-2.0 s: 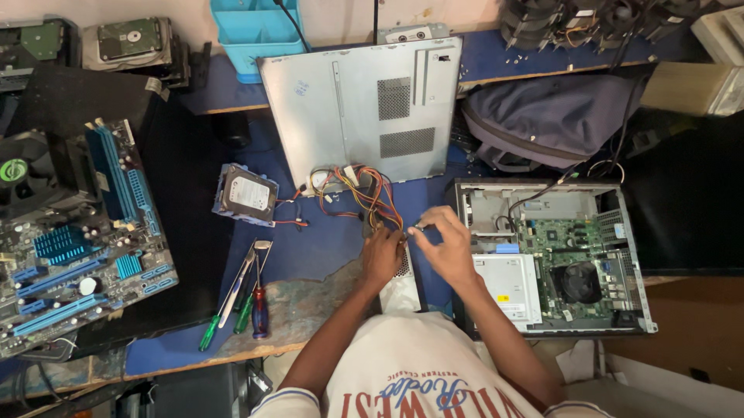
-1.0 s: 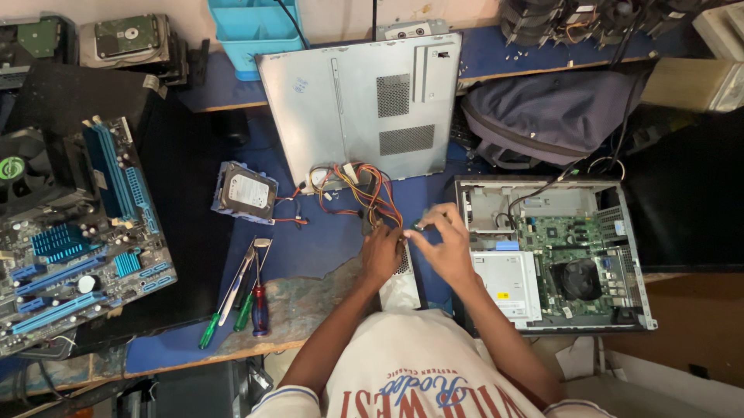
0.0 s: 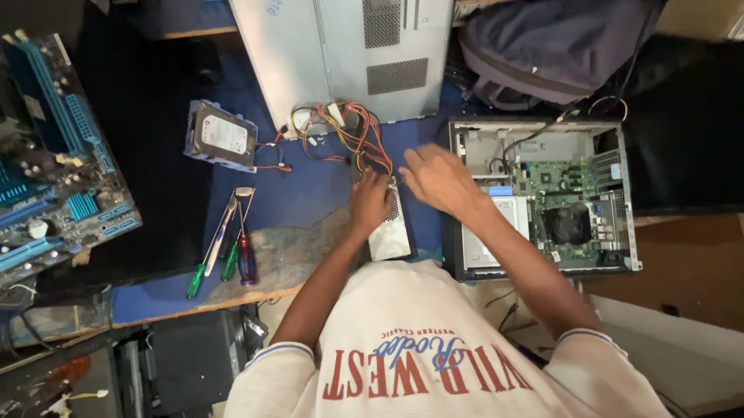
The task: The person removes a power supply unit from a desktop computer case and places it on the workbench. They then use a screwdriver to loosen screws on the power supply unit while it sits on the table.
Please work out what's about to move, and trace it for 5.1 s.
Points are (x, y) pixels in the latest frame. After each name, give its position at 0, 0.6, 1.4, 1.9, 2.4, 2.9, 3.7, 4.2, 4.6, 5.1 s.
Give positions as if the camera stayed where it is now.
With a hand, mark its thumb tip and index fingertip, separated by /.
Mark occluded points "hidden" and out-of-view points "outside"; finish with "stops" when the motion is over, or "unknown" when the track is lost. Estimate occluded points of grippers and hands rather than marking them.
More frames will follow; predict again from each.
green-handled screwdriver: hidden hidden (416, 173) (451, 186) (450, 218) (452, 225) (453, 224) (452, 225) (451, 236) (451, 247)
left hand: (391, 194)/(389, 180) (392, 193)/(391, 180) (388, 188)/(391, 181) (390, 190)/(392, 177) (387, 186)/(389, 177) (389, 184)/(391, 178) (395, 179)/(384, 175) (404, 151)/(400, 152) (459, 72)/(462, 69) unknown
right hand: (402, 174)/(412, 160) (406, 179)/(415, 164) (421, 179)/(421, 159) (456, 193)/(465, 176) (459, 224)/(470, 211) (461, 229)/(472, 216) (460, 228)/(473, 216) (458, 229)/(471, 218) (455, 239)/(467, 229) (454, 255)/(465, 243)

